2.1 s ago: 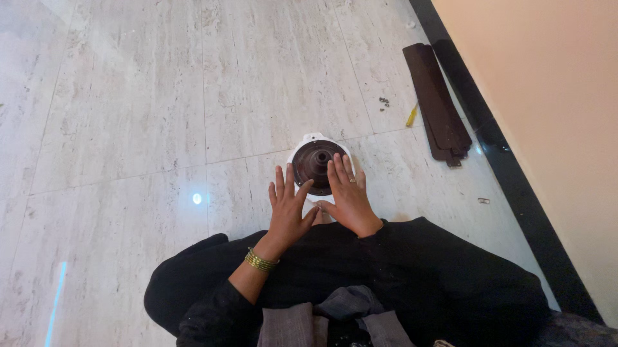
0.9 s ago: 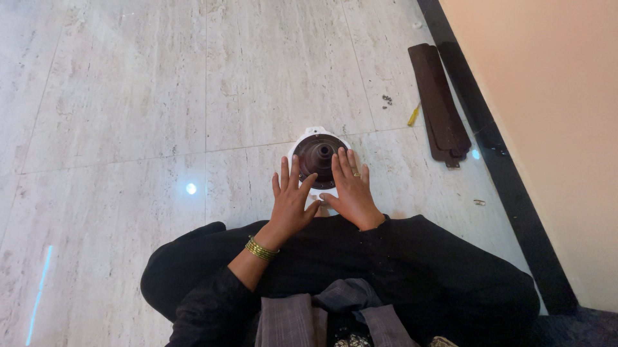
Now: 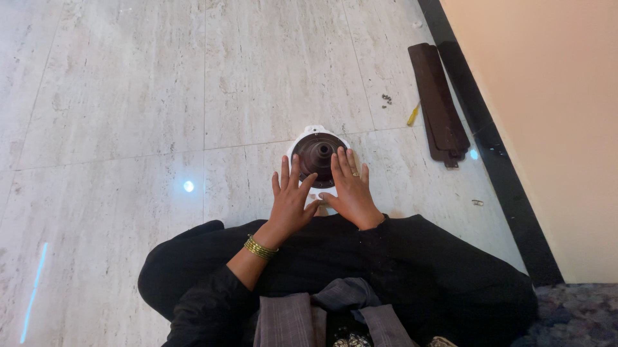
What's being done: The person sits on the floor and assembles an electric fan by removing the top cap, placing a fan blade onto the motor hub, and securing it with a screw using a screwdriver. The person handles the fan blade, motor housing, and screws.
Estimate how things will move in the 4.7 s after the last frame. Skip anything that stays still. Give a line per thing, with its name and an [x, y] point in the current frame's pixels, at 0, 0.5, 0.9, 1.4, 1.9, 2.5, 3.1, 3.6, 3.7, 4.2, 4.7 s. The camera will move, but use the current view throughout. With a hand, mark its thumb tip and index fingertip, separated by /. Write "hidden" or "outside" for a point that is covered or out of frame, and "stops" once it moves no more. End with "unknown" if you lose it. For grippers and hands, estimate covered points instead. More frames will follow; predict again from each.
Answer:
brown cone-shaped fan cap: [322, 152] [322, 152] [322, 152] [322, 152] [322, 152] [322, 152] [334, 162] [327, 164] [323, 165] [316, 168] [307, 162]
white foam support ring: [319, 162] [319, 162] [319, 162] [319, 162] [319, 162] [319, 162] [329, 168] [324, 171] [320, 172] [323, 166] [314, 167]
stack of brown fan blades: [437, 103] [437, 103] [437, 103] [437, 103] [437, 103] [437, 103] [437, 103] [437, 103] [437, 103] [437, 103] [452, 75]
left hand: [317, 204]/[315, 174] [317, 202]/[312, 172] [321, 200]/[300, 161] [323, 197]/[309, 162] [317, 203]/[314, 171] [315, 192]/[309, 161] [307, 191]/[292, 182] [298, 180]/[288, 190] [293, 179]/[284, 190] [299, 171]/[289, 152] [303, 168]/[304, 151]
right hand: [320, 197]/[336, 155] [320, 197]/[334, 155] [320, 198]/[333, 156] [322, 197]/[335, 155] [330, 188]/[346, 149] [333, 171]/[349, 155] [370, 156]/[357, 156] [363, 163]/[354, 163] [358, 166]/[350, 163] [383, 150]/[391, 150] [429, 141]/[463, 128]

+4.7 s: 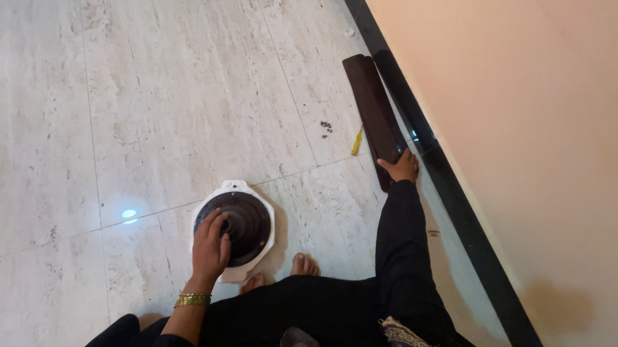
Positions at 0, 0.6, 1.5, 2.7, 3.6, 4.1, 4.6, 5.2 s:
brown cone-shaped fan cap: [231, 226] [234, 232] [239, 237] stops
stack of brown fan blades: [377, 121] [374, 148] [358, 191] [356, 197] stops
yellow screwdriver: [358, 141] [358, 141] [358, 141] [332, 136] [307, 146] [299, 196] [307, 229] [291, 262]
bunch of small screws: [326, 128] [326, 128] [326, 128] [326, 128] [315, 149] [308, 194] [312, 223] [315, 240]
left hand: [225, 235]/[224, 214] [242, 242]/[229, 222] [242, 241]/[220, 214] [220, 282]/[192, 248] [220, 287]/[193, 249] [222, 284]/[195, 248] [219, 281]/[196, 244] [228, 296]/[217, 265]
right hand: [376, 162]/[410, 144] [368, 200]/[403, 173] [353, 227]/[387, 217] [340, 146]/[341, 138] [326, 150]/[317, 144] [320, 192]/[309, 185] [319, 217]/[310, 205] [311, 227]/[306, 217]

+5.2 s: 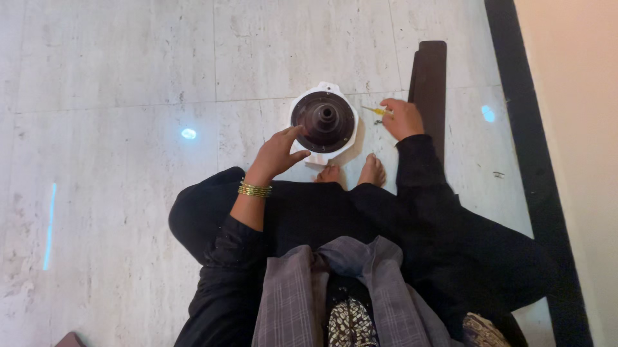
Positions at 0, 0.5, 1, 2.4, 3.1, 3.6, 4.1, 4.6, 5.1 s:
yellow screwdriver: [380, 111] [351, 132] [330, 113] [379, 154] [380, 154] [380, 150] [384, 145] [381, 107] [370, 98]
left hand: [308, 153]/[302, 126] [307, 143]/[300, 125] [311, 138]/[305, 119] [356, 276]/[370, 280] [354, 276]/[360, 278] [370, 278]/[380, 278] [381, 262]/[393, 258] [324, 122]/[319, 97] [333, 117]/[318, 90]
right hand: [385, 112]/[383, 102] [362, 127]/[363, 110] [348, 108]/[353, 89] [383, 145]/[382, 147] [384, 145]/[384, 145] [382, 144]/[382, 144] [385, 136]/[385, 138] [383, 107]/[388, 100] [372, 106]/[379, 94]

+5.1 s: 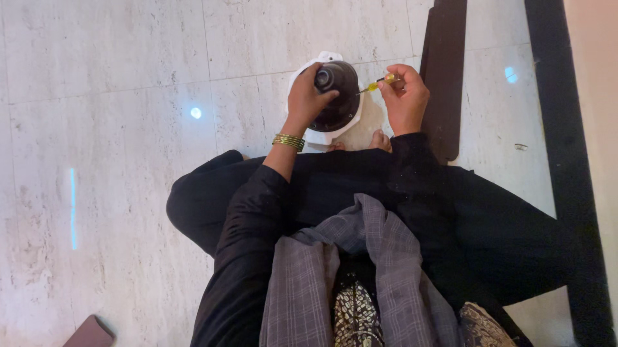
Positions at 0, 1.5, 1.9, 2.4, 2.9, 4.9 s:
brown cone-shaped fan cap: [328, 84] [262, 77] [263, 76] [259, 96] [252, 121] [244, 126]
yellow screwdriver: [377, 85] [339, 89] [336, 99] [337, 95] [367, 86] [380, 123]
left hand: [337, 93]/[320, 63] [246, 83]/[246, 81] [249, 83]/[242, 79] [263, 92]/[239, 81] [260, 115]/[228, 107] unknown
right hand: [381, 83]/[389, 69] [346, 94]/[348, 80] [339, 101]/[339, 86] [345, 95]/[348, 81] [382, 78]/[390, 66] [399, 120]/[400, 114]

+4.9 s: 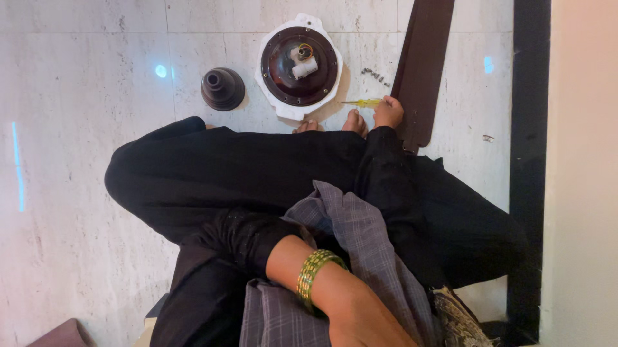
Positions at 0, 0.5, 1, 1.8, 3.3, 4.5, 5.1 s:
brown cone-shaped fan cap: [222, 88] [222, 88] [229, 85] [242, 91] [450, 107] stops
right hand: [384, 101]/[385, 95] [388, 97]/[389, 93] [384, 95]/[386, 89] [322, 76]/[321, 74] [435, 78]/[421, 68] [358, 67]/[354, 60] [337, 77]/[315, 68]

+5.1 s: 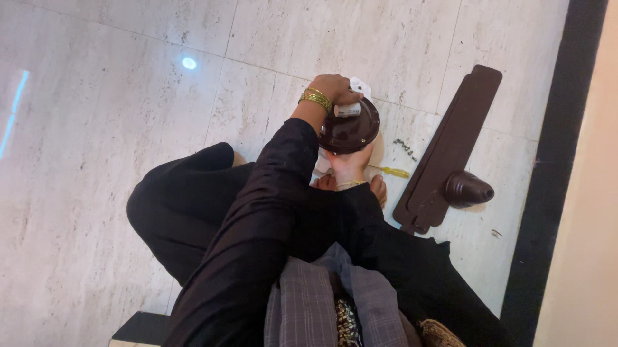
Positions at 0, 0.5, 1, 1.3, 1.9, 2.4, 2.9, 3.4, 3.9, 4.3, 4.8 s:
round brown fan motor housing: [347, 122] [345, 122] [332, 119] [311, 96] [339, 109] [329, 117] [327, 119] [329, 122] stops
white foam support ring: [341, 125] [341, 125] [341, 125] [341, 125] [341, 125] [331, 119] [328, 120] [330, 123] stops
left hand: [361, 97]/[343, 94] [361, 100]/[338, 97] [336, 83]/[338, 89] [285, 53]/[310, 65] [343, 74]/[342, 78] [350, 101]/[347, 91] [351, 110]/[349, 100] [351, 119]/[351, 102] [351, 115]/[351, 107] stops
right hand: [374, 135]/[355, 121] [367, 127]/[352, 120] [351, 124]/[346, 116] [297, 137]/[333, 103] [366, 118]/[371, 110] [363, 131]/[356, 139] [359, 142]/[355, 156] [351, 153]/[361, 157] [354, 145]/[362, 155] [357, 129]/[362, 155] [349, 149]/[365, 158]

